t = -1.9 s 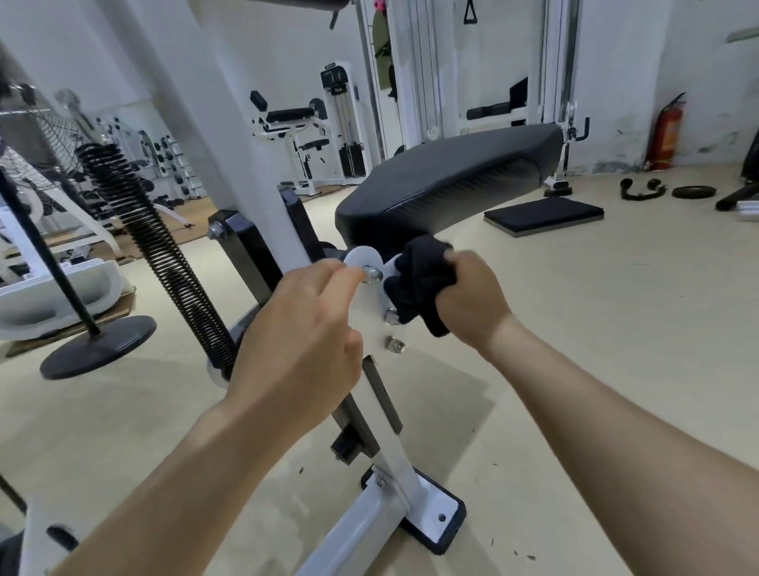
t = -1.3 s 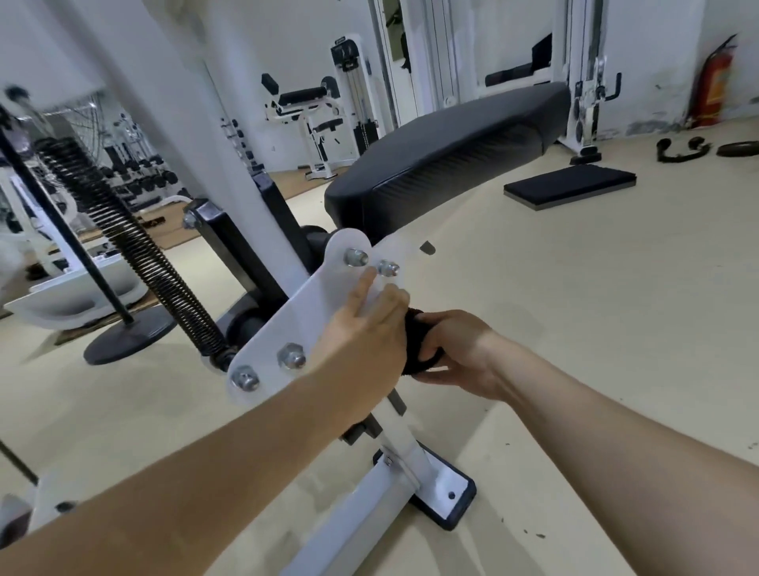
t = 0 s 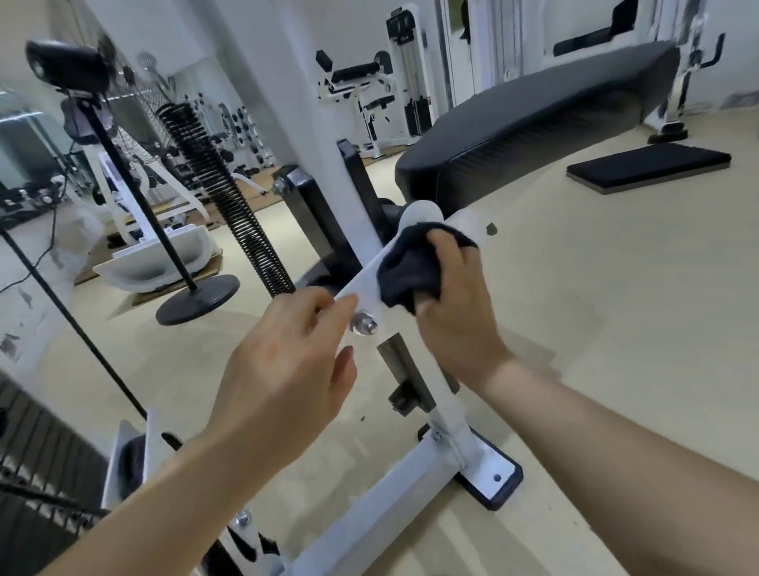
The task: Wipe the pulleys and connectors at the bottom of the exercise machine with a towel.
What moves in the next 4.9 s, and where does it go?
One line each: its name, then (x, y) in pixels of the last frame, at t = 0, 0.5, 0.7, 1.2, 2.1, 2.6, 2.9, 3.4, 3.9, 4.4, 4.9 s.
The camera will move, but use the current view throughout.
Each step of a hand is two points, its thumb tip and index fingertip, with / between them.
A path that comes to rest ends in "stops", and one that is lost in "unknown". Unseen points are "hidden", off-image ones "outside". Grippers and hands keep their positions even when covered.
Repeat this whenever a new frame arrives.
black towel: (417, 264) (323, 383) (344, 383) (325, 334) (369, 366) (431, 406) (443, 394) (435, 374) (447, 411) (477, 461) (481, 460)
left hand: (337, 351)/(342, 301) (305, 348)/(322, 300) (319, 356)/(309, 327) (320, 362)/(318, 321) (355, 418)/(370, 374) (393, 458)/(401, 388) (428, 443)/(423, 382) (436, 398)/(446, 350) (447, 450)/(440, 392) (464, 504)/(463, 449) (493, 500)/(465, 459)
right hand: (416, 295)/(405, 246) (316, 368)/(323, 360) (329, 353)/(351, 353) (345, 344)/(326, 304) (365, 381)/(347, 319) (426, 385)/(411, 374) (445, 416)/(434, 386) (430, 376)/(421, 367) (456, 416)/(442, 405) (490, 521)/(472, 477) (498, 514)/(491, 510)

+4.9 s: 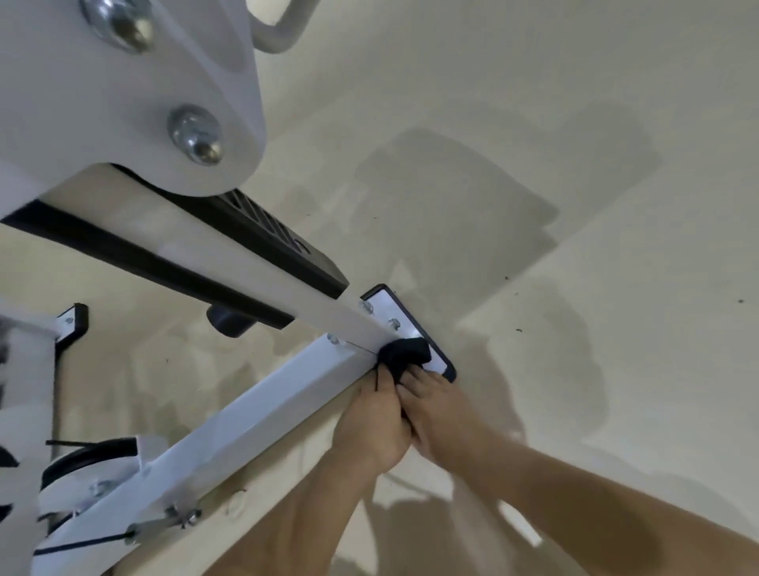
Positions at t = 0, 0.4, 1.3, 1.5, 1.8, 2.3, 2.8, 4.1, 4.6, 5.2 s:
black towel: (403, 357) (429, 364) (327, 358) (380, 372) (398, 375) (484, 390) (428, 361) (400, 310) (416, 330) (427, 364)
left hand: (403, 407)/(384, 355) (415, 380)/(416, 357) (334, 389)/(341, 369) (362, 404)/(368, 358) (403, 398)/(403, 374) (448, 345)/(450, 331) (439, 427)/(430, 365) (438, 379)/(417, 329) (431, 373)/(415, 340) (423, 401)/(422, 370)
right hand: (406, 422)/(402, 413) (431, 392)/(426, 383) (366, 415)/(343, 408) (382, 439)/(368, 417) (426, 440)/(414, 391) (501, 368)/(479, 308) (438, 342)/(432, 335) (377, 286)/(371, 266) (404, 311)/(395, 309) (431, 377)/(429, 379)

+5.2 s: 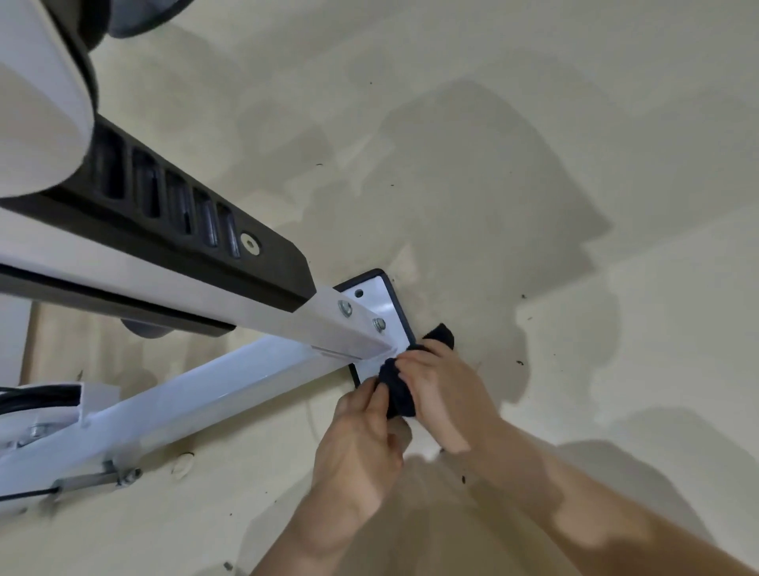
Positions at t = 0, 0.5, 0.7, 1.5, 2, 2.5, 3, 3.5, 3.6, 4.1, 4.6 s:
black towel: (407, 378) (390, 388) (367, 398) (400, 374) (397, 382) (274, 370) outside hidden hidden hidden hidden
left hand: (389, 424)/(398, 384) (368, 413)/(365, 395) (350, 421)/(351, 400) (389, 430)/(389, 423) (378, 418)/(388, 397) (276, 406)/(254, 354) outside unknown
right hand: (409, 389)/(405, 392) (400, 374)/(400, 368) (373, 401)/(376, 394) (415, 370)/(405, 351) (426, 371)/(434, 379) (293, 369)/(277, 350) (80, 314)/(17, 311) unknown

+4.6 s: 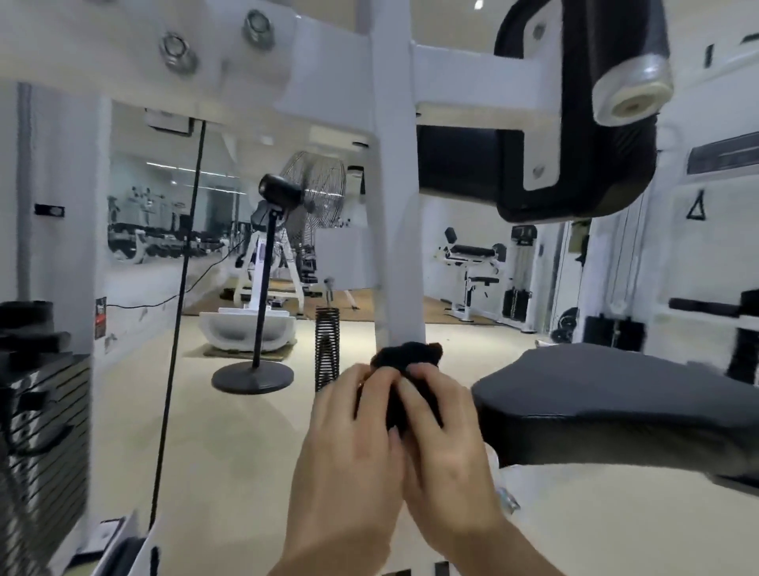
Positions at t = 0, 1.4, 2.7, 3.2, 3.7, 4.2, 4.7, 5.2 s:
black towel: (407, 378) (376, 147) (357, 82) (396, 68) (567, 33) (564, 72) (451, 424) (434, 513)
left hand: (396, 436)/(403, 371) (362, 103)/(365, 99) (325, 93)/(341, 25) (376, 124)/(449, 16) (436, 133)/(488, 46) (450, 142)/(499, 83) (414, 315)/(449, 260) (381, 563)/(398, 526)
right hand: (394, 427)/(385, 386) (406, 151)/(396, 120) (348, 120)/(347, 76) (419, 113)/(403, 86) (581, 86)/(538, 94) (570, 117)/(550, 101) (447, 394)/(435, 395) (442, 518)/(434, 497)

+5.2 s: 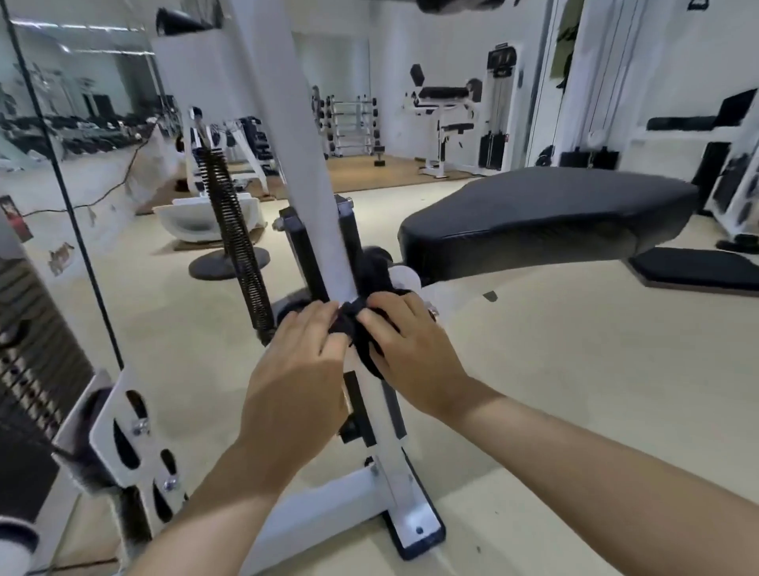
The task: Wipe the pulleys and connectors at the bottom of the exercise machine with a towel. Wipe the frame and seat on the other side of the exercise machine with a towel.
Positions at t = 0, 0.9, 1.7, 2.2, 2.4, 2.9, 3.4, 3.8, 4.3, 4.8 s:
black towel: (363, 329) (402, 332) (396, 318) (420, 325) (433, 305) (453, 309) (469, 328) (495, 296) (492, 294) (508, 283)
left hand: (315, 369)/(333, 343) (369, 383)/(384, 330) (335, 370)/(358, 313) (363, 393)/(396, 354) (421, 404)/(445, 358) (458, 348)/(468, 307) (452, 336)/(464, 293) (488, 327)/(491, 298) (500, 314)/(480, 289) (490, 324)/(481, 290)
right hand: (372, 332)/(365, 318) (410, 334)/(399, 334) (414, 298)/(401, 276) (434, 314)/(420, 276) (437, 322)/(421, 291) (471, 315)/(448, 301) (470, 314)/(478, 317) (510, 304)/(503, 294) (498, 306)/(503, 301) (522, 283)/(535, 297)

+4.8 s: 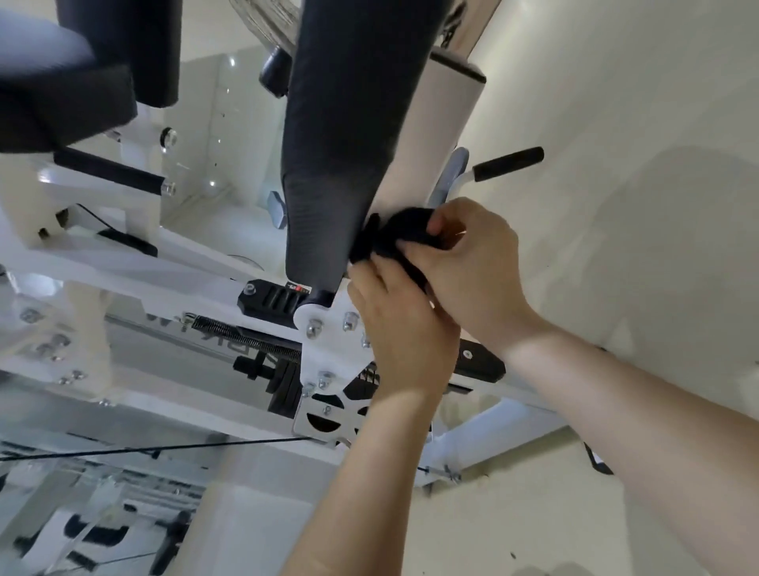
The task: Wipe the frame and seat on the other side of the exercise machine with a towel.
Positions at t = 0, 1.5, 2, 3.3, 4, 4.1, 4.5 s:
black towel: (401, 238) (418, 212) (406, 314) (394, 347) (430, 229) (454, 190) (525, 95)
left hand: (424, 289)/(391, 258) (434, 321)/(398, 241) (384, 325)/(371, 294) (397, 373)/(389, 349) (456, 323)/(442, 253) (477, 297)/(461, 216) (540, 199)/(471, 80)
right hand: (399, 239)/(425, 244) (424, 203)/(406, 173) (418, 323)/(392, 312) (390, 355)/(383, 342) (474, 228)/(440, 231) (495, 185)/(462, 198) (545, 62)/(492, 55)

